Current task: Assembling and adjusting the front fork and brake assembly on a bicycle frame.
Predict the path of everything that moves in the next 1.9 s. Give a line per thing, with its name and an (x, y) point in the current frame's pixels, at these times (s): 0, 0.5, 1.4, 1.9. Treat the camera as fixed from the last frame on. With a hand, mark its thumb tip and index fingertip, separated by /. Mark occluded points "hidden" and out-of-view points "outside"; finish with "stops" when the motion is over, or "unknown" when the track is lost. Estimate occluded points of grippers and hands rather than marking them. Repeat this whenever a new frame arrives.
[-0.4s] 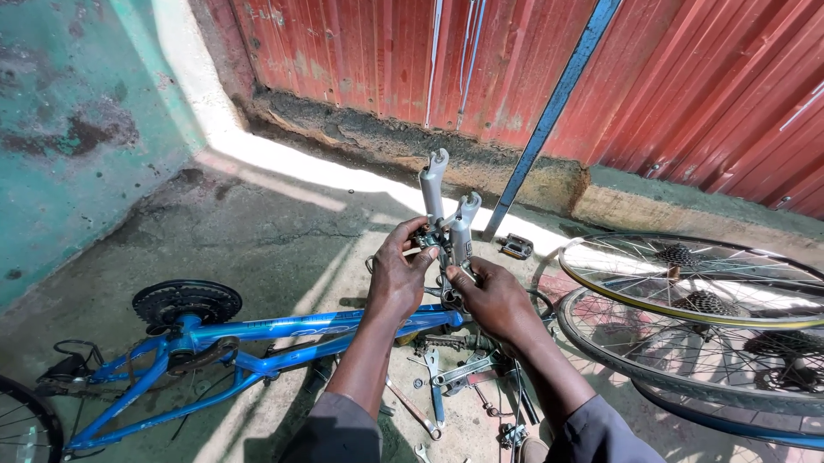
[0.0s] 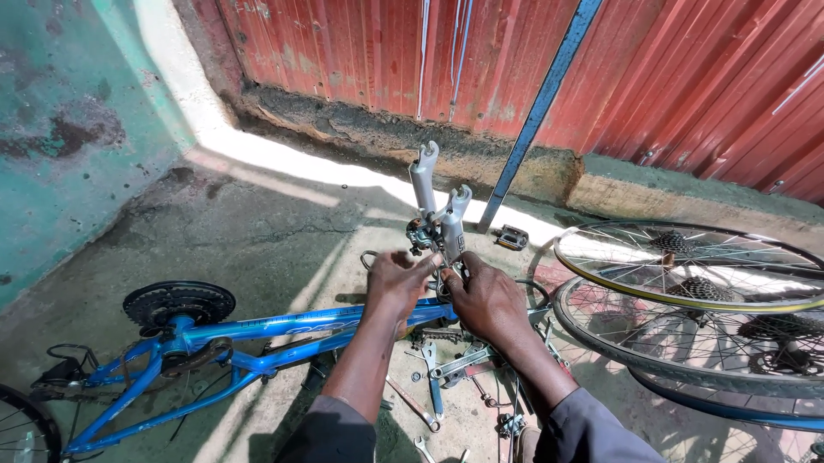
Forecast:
left hand: (437, 256)/(413, 264) (451, 259)/(450, 258) (438, 252)/(442, 248) (434, 255)/(441, 259)
right hand: (449, 271)/(454, 274) (453, 285)/(466, 277) (454, 296)/(465, 278) (449, 283)/(463, 275)

